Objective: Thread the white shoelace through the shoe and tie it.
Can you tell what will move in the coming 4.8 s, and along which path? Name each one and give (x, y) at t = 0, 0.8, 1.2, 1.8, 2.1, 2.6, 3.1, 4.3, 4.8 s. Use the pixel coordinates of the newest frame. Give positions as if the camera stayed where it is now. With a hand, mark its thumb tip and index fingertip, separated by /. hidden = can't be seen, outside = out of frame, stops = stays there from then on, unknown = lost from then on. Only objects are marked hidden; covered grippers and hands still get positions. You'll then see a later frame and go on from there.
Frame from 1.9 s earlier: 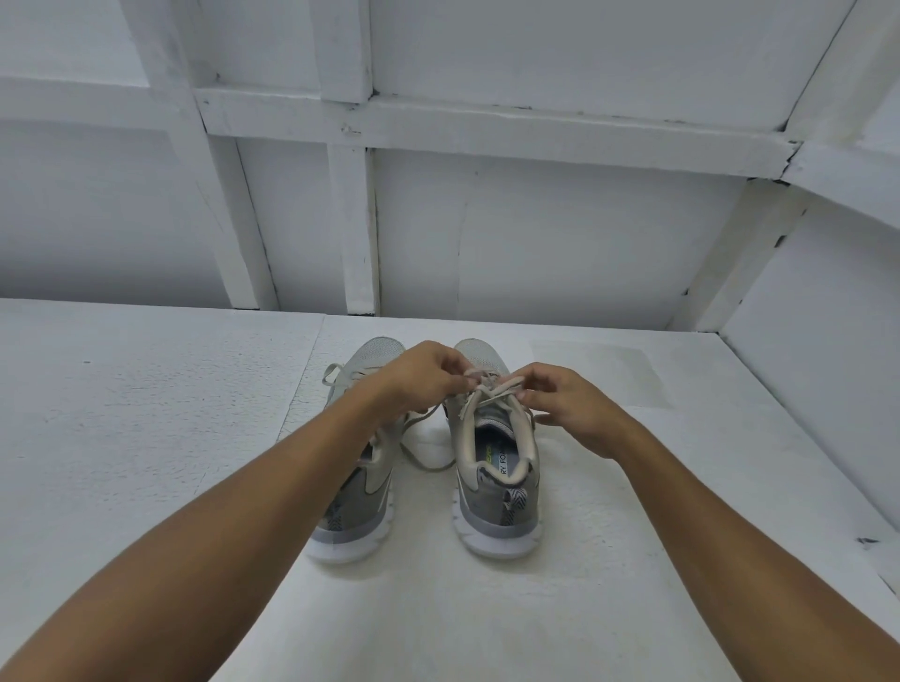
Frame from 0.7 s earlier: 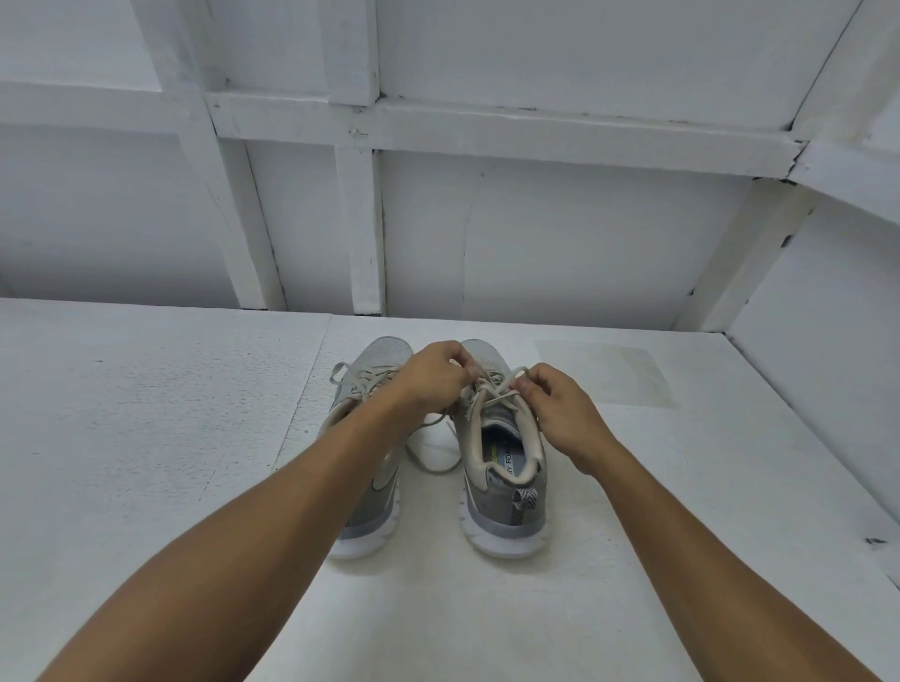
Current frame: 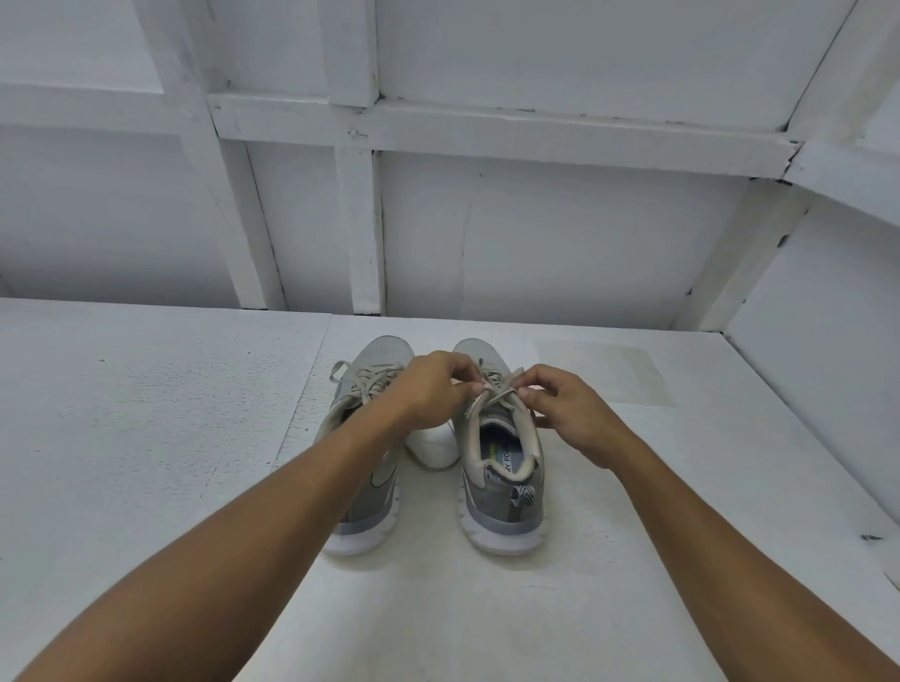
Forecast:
white shoelace: (498, 389) (498, 392) (500, 397) (498, 397) (503, 396) (504, 400) (505, 398) (512, 406) (485, 396)
left hand: (479, 382)/(481, 387) (490, 415)/(475, 394) (480, 388)/(472, 402) (481, 387)/(478, 395) (479, 383)/(482, 392) (484, 383)/(479, 381) (490, 397)/(486, 387) (464, 394)/(466, 391) (403, 385)/(402, 379)
right hand: (517, 389)/(510, 395) (523, 383)/(520, 394) (523, 398)/(509, 398) (518, 388)/(517, 404) (535, 370)/(533, 390) (516, 393)/(511, 395) (526, 398)/(527, 394) (546, 418)/(538, 403) (534, 414)/(528, 425)

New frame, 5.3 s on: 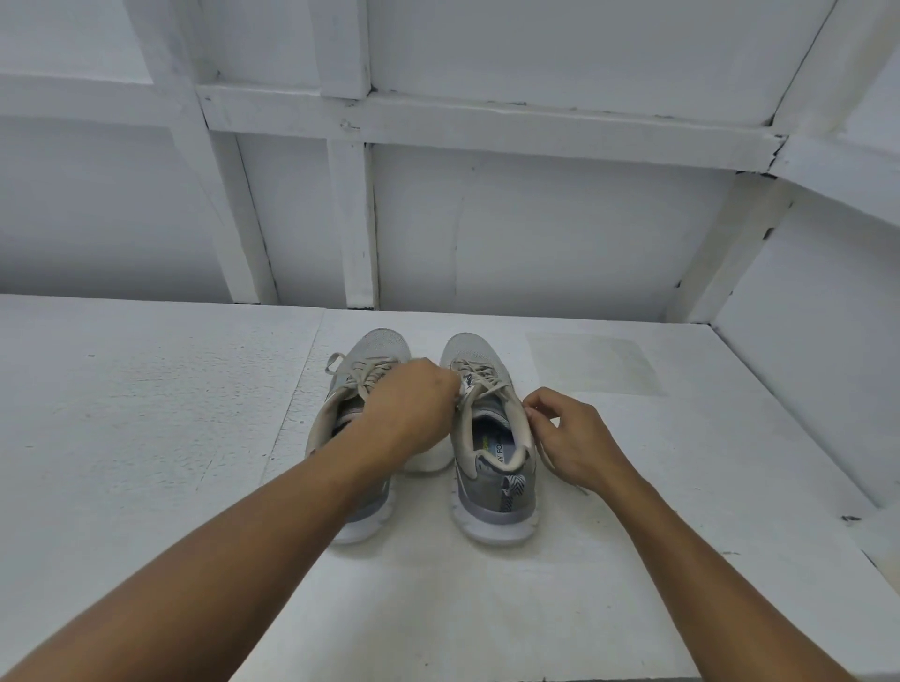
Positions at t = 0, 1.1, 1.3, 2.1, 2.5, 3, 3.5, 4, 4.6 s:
white shoelace: (482, 384) (500, 390) (492, 379) (489, 373) (494, 374) (496, 374) (484, 379) (480, 372) (490, 366)
left hand: (443, 390)/(445, 385) (477, 406)/(481, 399) (480, 400)/(478, 400) (476, 394)/(468, 394) (471, 414)/(472, 389) (470, 404)/(468, 394) (471, 382)/(448, 416) (498, 311)/(497, 319) (476, 338)/(490, 354)
right hand: (526, 407)/(519, 420) (510, 412)/(507, 395) (494, 424)/(499, 390) (495, 413)/(503, 380) (502, 389)/(506, 386) (503, 390)/(510, 386) (512, 382)/(520, 395) (499, 366)/(496, 358) (507, 355)/(503, 363)

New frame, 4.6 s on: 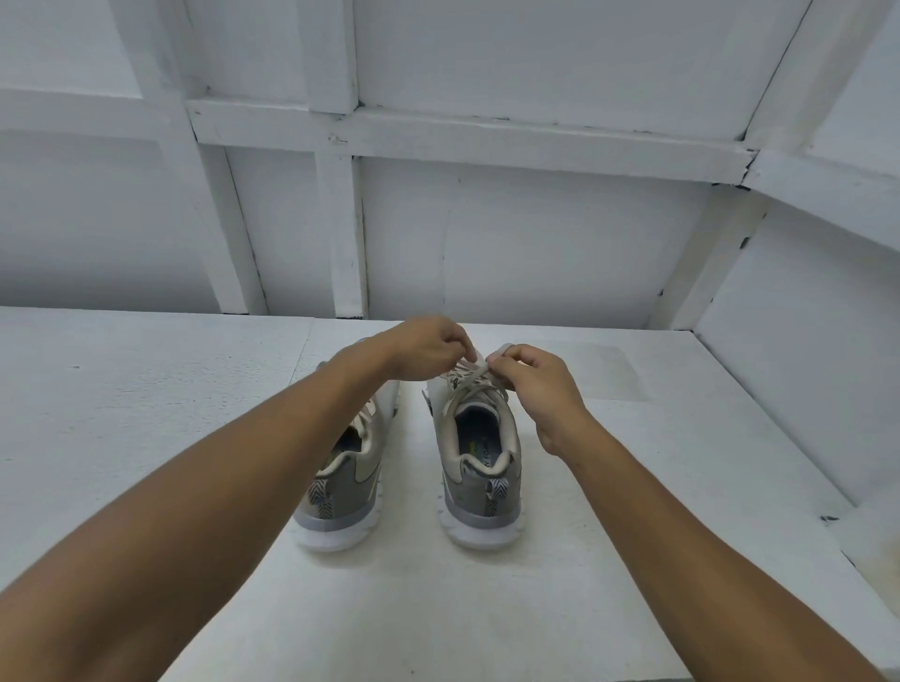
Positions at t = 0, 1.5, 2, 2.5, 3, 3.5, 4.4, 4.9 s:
white shoelace: (475, 373) (483, 378) (490, 392) (485, 390) (500, 396) (490, 397) (490, 388) (484, 384)
left hand: (461, 345)/(475, 361) (481, 366)/(478, 379) (454, 363)/(453, 376) (421, 354)/(417, 361) (422, 346)/(413, 348) (467, 367)/(458, 383) (428, 365)/(429, 377) (428, 366)/(430, 380)
right hand: (492, 362)/(488, 369) (501, 334)/(489, 361) (536, 342)/(570, 362) (560, 400)/(560, 380) (569, 420)/(557, 396) (501, 394)/(499, 395) (519, 379)/(508, 387) (492, 347)/(482, 338)

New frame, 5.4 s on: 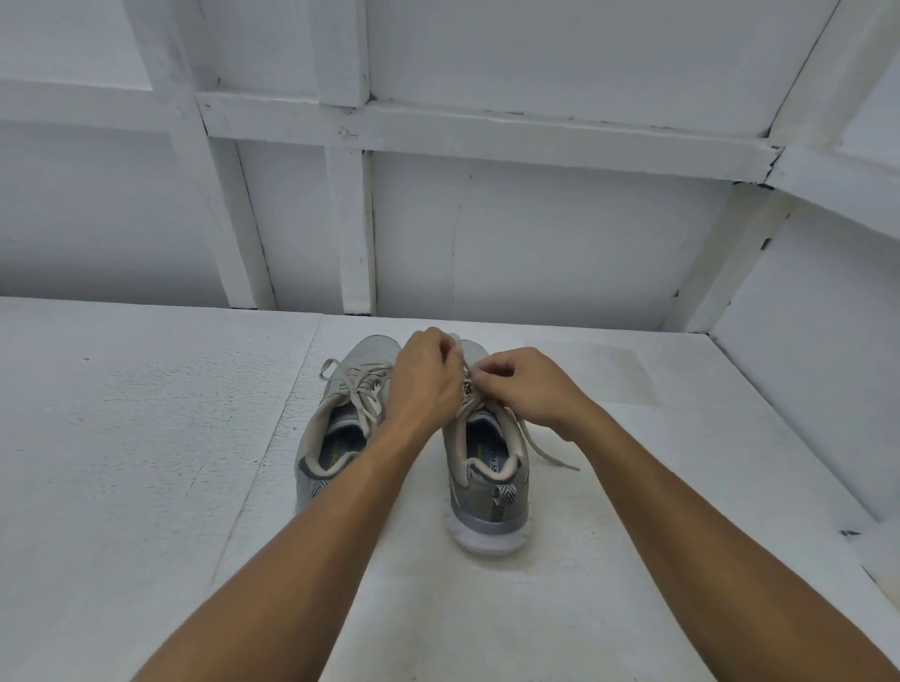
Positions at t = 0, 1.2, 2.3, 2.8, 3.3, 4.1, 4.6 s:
white shoelace: (478, 389) (497, 389) (493, 395) (491, 395) (488, 395) (478, 399) (478, 398)
left hand: (452, 343)/(453, 353) (492, 375)/(487, 375) (493, 380)/(487, 384) (489, 379)/(488, 398) (488, 382)/(494, 395) (446, 382)/(444, 377) (438, 373)/(437, 370)
right hand: (478, 371)/(470, 386) (489, 372)/(503, 365) (505, 388)/(494, 390) (495, 389)/(491, 392) (491, 389)/(491, 389) (507, 414)/(509, 414) (512, 422)/(510, 423)

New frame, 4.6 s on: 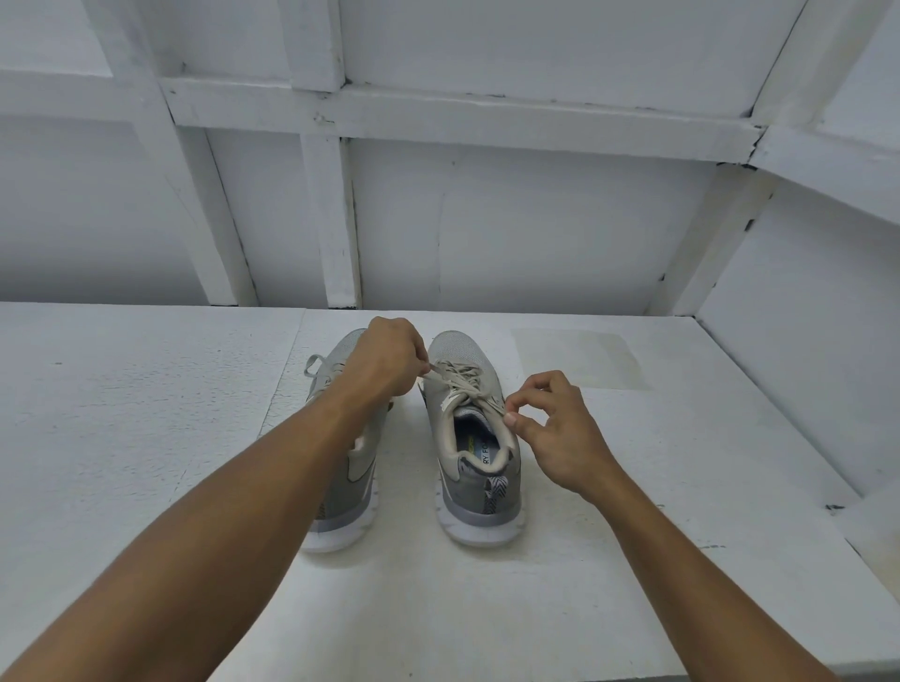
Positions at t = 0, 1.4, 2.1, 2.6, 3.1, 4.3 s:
grey sneaker with white sole: (474, 437) (474, 437) (463, 428) (450, 427) (422, 426) outside
grey sneaker with white sole: (342, 440) (342, 440) (338, 429) (340, 428) (341, 425) outside
white shoelace: (467, 389) (466, 389) (457, 385) (445, 385) (418, 386) outside
left hand: (426, 365)/(425, 363) (408, 349)/(419, 358) (373, 490)/(327, 468) (363, 476)/(325, 471) (367, 482)/(334, 481) unknown
right hand: (502, 412)/(500, 413) (510, 417)/(517, 432) (430, 492)/(441, 434) (426, 499)/(446, 473) (384, 496)/(399, 469) outside

